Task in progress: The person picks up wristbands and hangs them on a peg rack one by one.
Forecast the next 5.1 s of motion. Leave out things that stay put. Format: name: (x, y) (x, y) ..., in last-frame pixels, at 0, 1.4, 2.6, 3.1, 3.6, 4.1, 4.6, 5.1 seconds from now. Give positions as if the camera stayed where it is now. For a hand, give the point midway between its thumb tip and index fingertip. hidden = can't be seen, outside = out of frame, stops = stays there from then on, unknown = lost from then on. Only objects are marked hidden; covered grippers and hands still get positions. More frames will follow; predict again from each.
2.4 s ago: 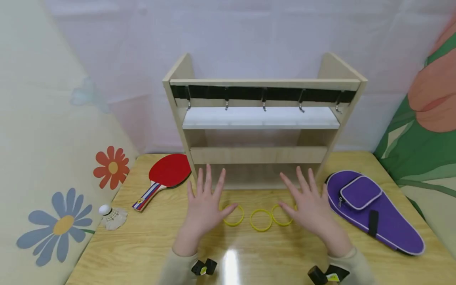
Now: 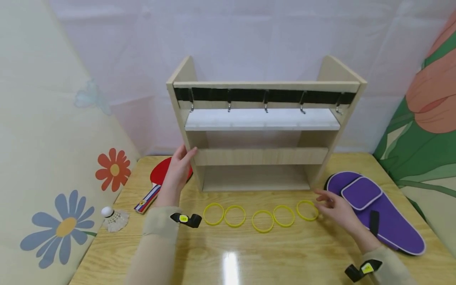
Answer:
yellow wristband: (308, 211) (307, 211) (290, 188) (273, 175) (246, 157) (227, 140) (208, 125) (198, 119)
right hand: (298, 197) (300, 206) (284, 181) (268, 170) (245, 155) (225, 140) (207, 130) (198, 125)

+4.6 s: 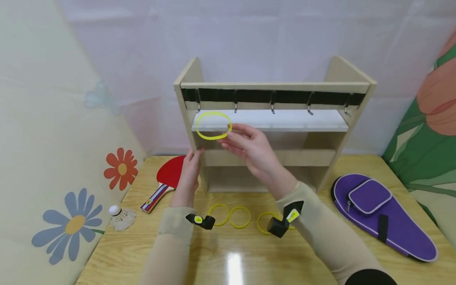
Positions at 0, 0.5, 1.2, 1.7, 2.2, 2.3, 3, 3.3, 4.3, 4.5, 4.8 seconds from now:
yellow wristband: (214, 126) (204, 120) (203, 122) stops
right hand: (213, 131) (204, 126) (202, 131) (209, 141) (228, 158) (232, 162) (255, 185) (260, 190) (278, 203) (278, 205) (279, 208)

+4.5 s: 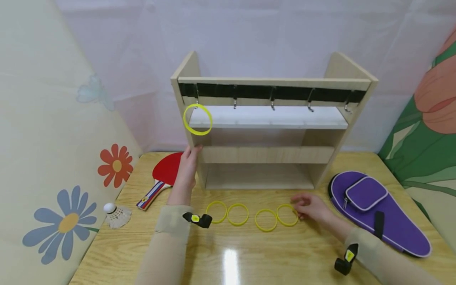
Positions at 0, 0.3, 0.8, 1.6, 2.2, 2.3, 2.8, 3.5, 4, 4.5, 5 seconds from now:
yellow wristband: (287, 215) (287, 215) (287, 215) (291, 208) (291, 198) (290, 197) (287, 195) (279, 180) (270, 166) (258, 146) (246, 132)
right hand: (276, 203) (277, 206) (277, 206) (282, 199) (284, 193) (283, 193) (281, 192) (275, 179) (267, 166) (256, 147) (244, 134)

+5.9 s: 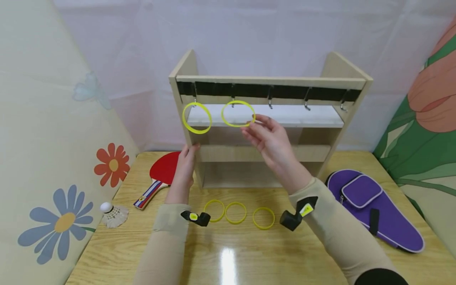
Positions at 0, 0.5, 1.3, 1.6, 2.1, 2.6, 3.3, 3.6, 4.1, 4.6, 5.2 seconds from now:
right hand: (236, 121) (235, 122) (235, 129) (242, 139) (250, 156) (252, 176) (256, 194) (256, 200) (256, 204) (255, 209) (256, 210)

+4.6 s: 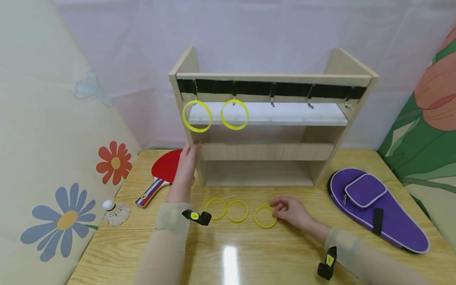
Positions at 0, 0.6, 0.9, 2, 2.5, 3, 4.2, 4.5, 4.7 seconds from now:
yellow wristband: (265, 217) (266, 217) (266, 218) (273, 201) (278, 188) (274, 171) (272, 132) (274, 121) (275, 113)
right hand: (257, 208) (258, 209) (258, 209) (266, 193) (271, 181) (270, 166) (268, 132) (269, 124) (270, 120)

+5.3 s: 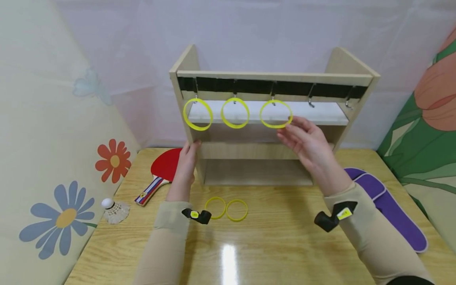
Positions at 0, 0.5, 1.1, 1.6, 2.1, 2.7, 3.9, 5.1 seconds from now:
right hand: (270, 122) (267, 125) (265, 143) (256, 164) (244, 186) (236, 201) (231, 203) (235, 205)

